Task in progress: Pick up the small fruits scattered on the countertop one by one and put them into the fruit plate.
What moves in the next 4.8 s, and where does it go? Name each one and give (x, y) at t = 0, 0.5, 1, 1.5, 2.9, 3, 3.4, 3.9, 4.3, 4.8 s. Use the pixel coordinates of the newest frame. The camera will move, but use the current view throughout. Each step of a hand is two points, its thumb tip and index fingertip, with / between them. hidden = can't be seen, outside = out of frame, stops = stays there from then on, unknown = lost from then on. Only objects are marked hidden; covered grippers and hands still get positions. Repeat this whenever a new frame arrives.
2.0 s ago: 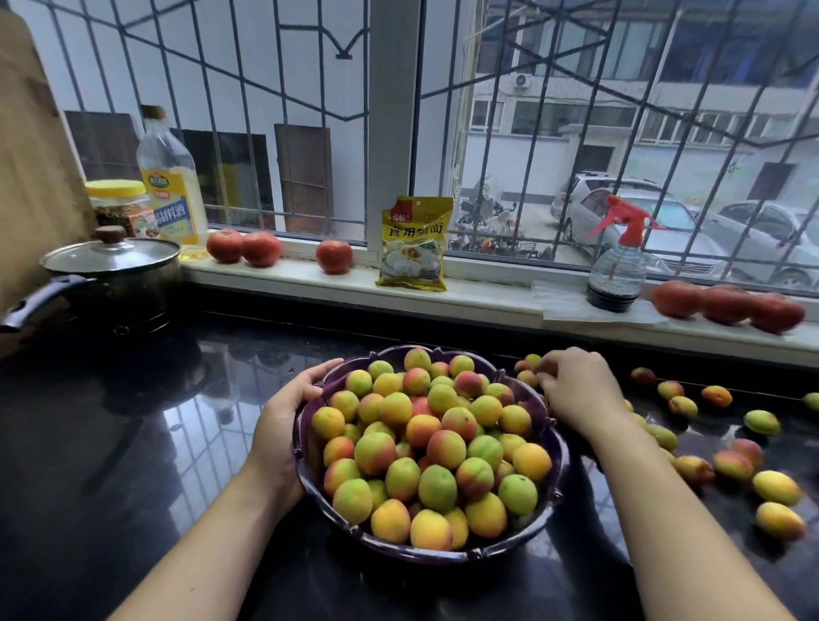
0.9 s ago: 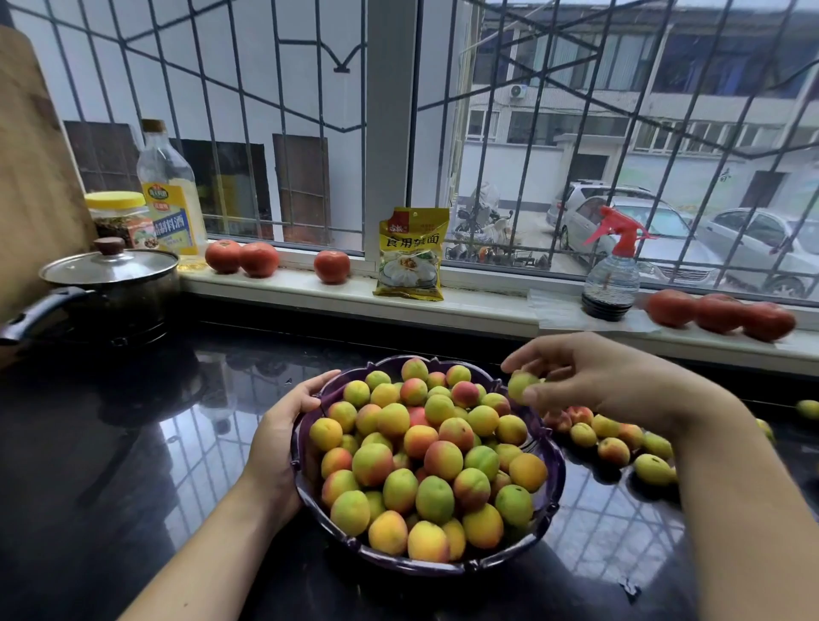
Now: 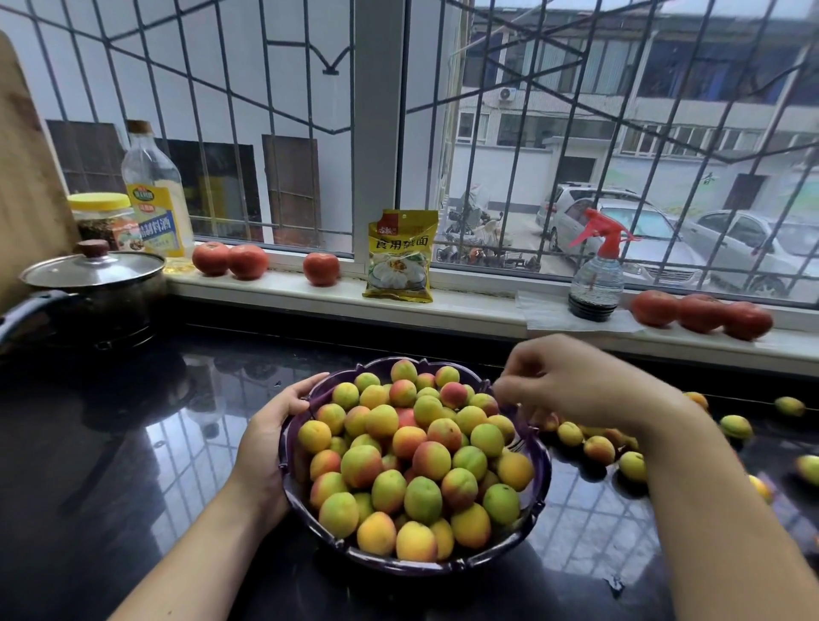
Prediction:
green apricot with red blush: hidden hidden hidden (507, 379) (458, 535) stops
creased yellow-green apricot: hidden hidden hidden hidden hidden hidden (559, 383) (518, 408) (528, 453) (505, 467)
right hand: (491, 391)/(505, 397) (554, 396)/(557, 399) (535, 414)/(539, 403) (504, 390)/(492, 367) (571, 427)/(576, 419) (570, 430)/(571, 425) (546, 390)/(548, 383) (500, 410)/(477, 404) (512, 469)/(500, 438) (491, 475)/(487, 450)

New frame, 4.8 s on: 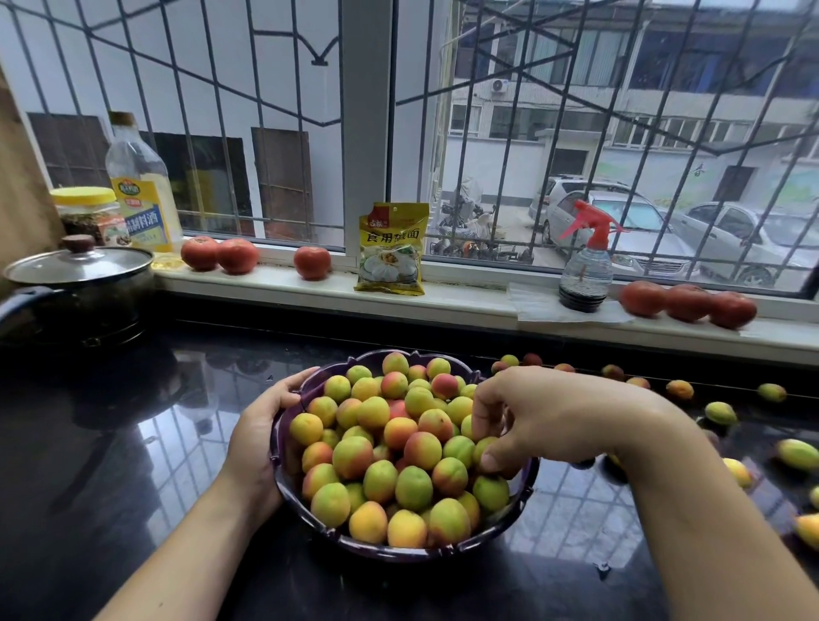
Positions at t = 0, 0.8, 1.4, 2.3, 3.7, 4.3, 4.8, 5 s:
creased yellow-green apricot: (490, 453) (540, 470) stops
yellow-green blushed apricot: hidden hidden (512, 404) (538, 434) stops
yellow apricot: hidden hidden hidden hidden (583, 438) (541, 382) (526, 398) (523, 401)
left hand: (301, 399)/(321, 375) (303, 398)/(322, 374) (305, 399)/(327, 374) (300, 401)/(319, 369) (332, 414)/(351, 377) (335, 418)/(352, 380) stops
right hand: (481, 464)/(477, 439) (571, 433)/(594, 427) (512, 413)/(484, 398) (524, 394)/(518, 378) (593, 458)/(572, 420) (525, 381)/(535, 367) (524, 379)/(514, 395) (510, 366)/(518, 403)

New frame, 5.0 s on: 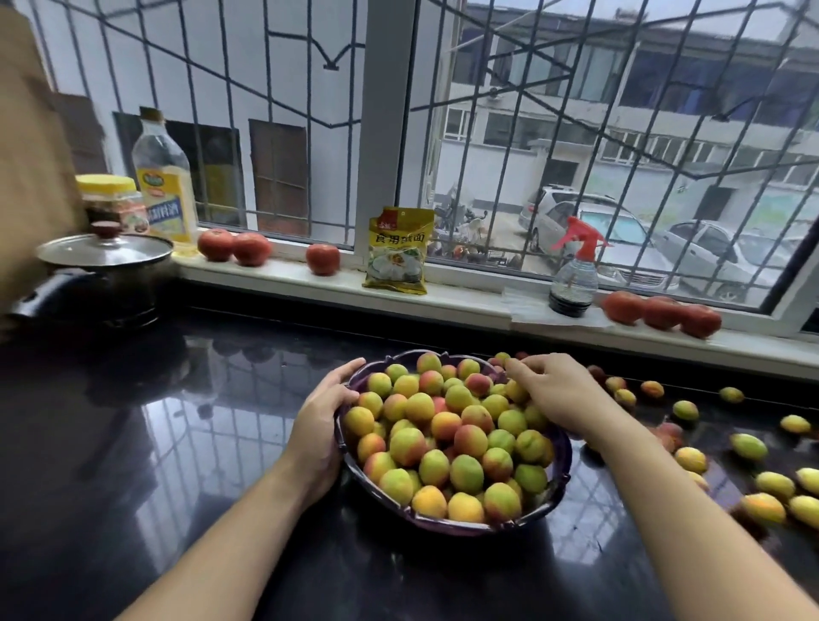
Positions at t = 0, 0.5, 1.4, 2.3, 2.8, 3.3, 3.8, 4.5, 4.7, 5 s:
small green apricot: hidden (504, 359) hidden (426, 382) (427, 391) stops
small yellow-green apricot: hidden hidden hidden hidden (500, 355) (510, 338) (521, 320) (499, 351) (467, 366) (456, 368)
left hand: (360, 397)/(370, 366) (347, 389)/(365, 363) (343, 379)/(367, 366) (348, 381)/(370, 367) (350, 385)/(371, 367) (340, 379)/(364, 365) (343, 380)/(367, 366) (345, 381)/(371, 368) (347, 381)/(373, 367) (352, 380)/(375, 366)
right hand: (507, 359)/(513, 391) (550, 350)/(537, 356) (507, 376)/(481, 369) (426, 385)/(407, 375) (525, 327)/(504, 328) (501, 367)/(486, 360) (505, 331)/(506, 319) (490, 362)/(485, 338) (462, 368)/(447, 350) (456, 367)/(444, 351)

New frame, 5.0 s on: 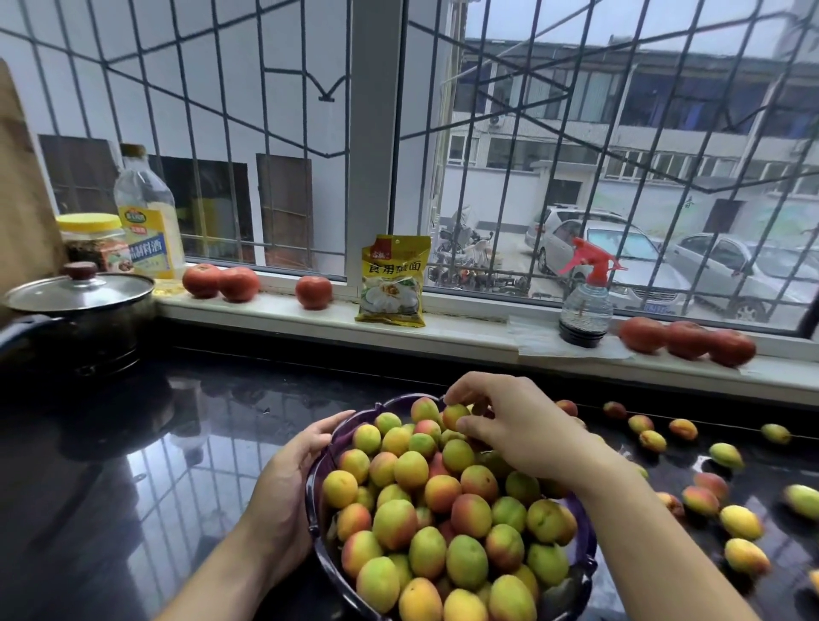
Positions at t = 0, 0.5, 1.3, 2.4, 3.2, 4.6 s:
small yellow-green apricot: (456, 416) (424, 445) (368, 496) (368, 496) hidden hidden
round green apricot: hidden hidden hidden (470, 381) (365, 489) (336, 516)
right hand: (454, 417)/(440, 398) (378, 468)/(360, 437) (555, 376)/(534, 372) (468, 397)/(451, 365) (379, 470)/(340, 475) (553, 425)/(564, 421)

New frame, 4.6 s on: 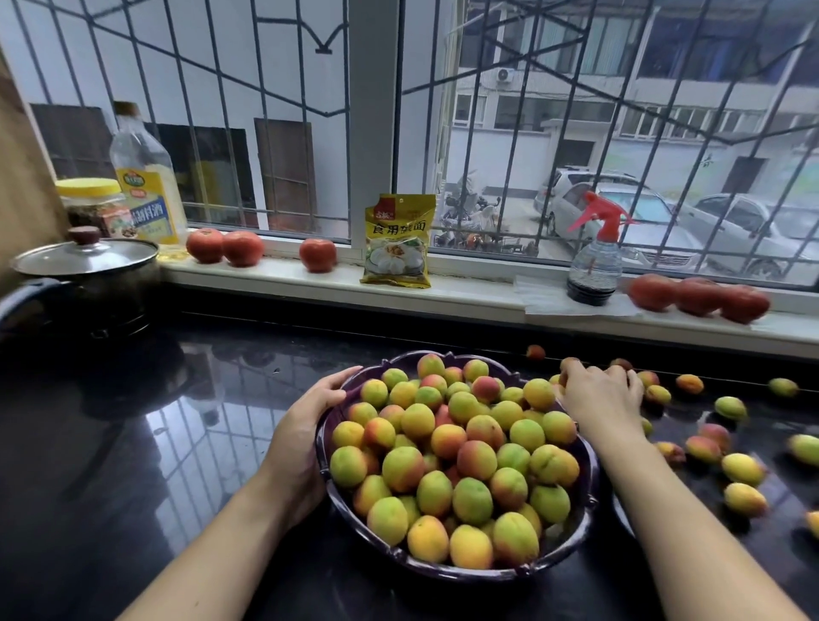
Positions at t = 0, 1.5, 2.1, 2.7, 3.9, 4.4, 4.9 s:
golden apricot: (576, 411) (576, 411) (582, 410) (535, 342) (420, 501) stops
red and green apricot: (535, 352) (535, 352) (535, 352) (535, 352) (535, 352) (535, 352) (526, 367)
right hand: (558, 381)/(570, 377) (356, 506)/(337, 460) (573, 401)/(572, 389) (530, 345)/(513, 331) (406, 515)/(393, 475) (578, 349)/(565, 347) (524, 362)/(523, 353)

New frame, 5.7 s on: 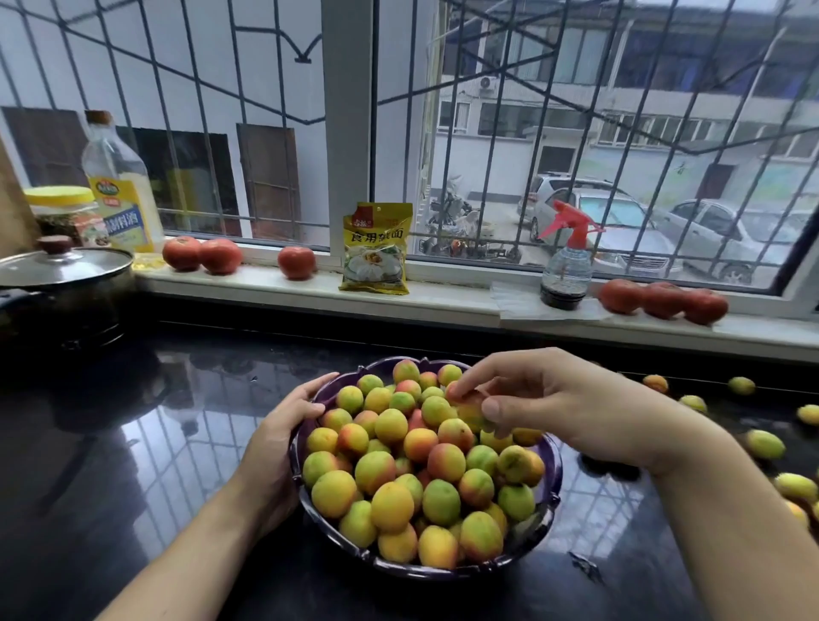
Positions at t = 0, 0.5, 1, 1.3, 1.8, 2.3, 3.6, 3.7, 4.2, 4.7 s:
red and green apricot: (471, 408) (410, 445) (423, 441) (409, 456) stops
red and yellow apricot: (576, 415) (576, 415) (576, 415) (576, 415) (576, 415) (569, 342) (418, 413) stops
small orange apricot: (565, 399) (565, 399) (565, 399) (565, 399) (565, 399) (565, 399) (565, 399) (565, 399) (566, 397) (487, 370)
right hand: (478, 403)/(454, 396) (401, 450)/(387, 425) (400, 445)/(386, 429) (461, 372)/(441, 354) (585, 396)/(594, 401) (554, 350)/(557, 332) (555, 354)/(546, 351) (583, 382)/(582, 373) (559, 392)/(568, 378) (477, 375)/(473, 351)

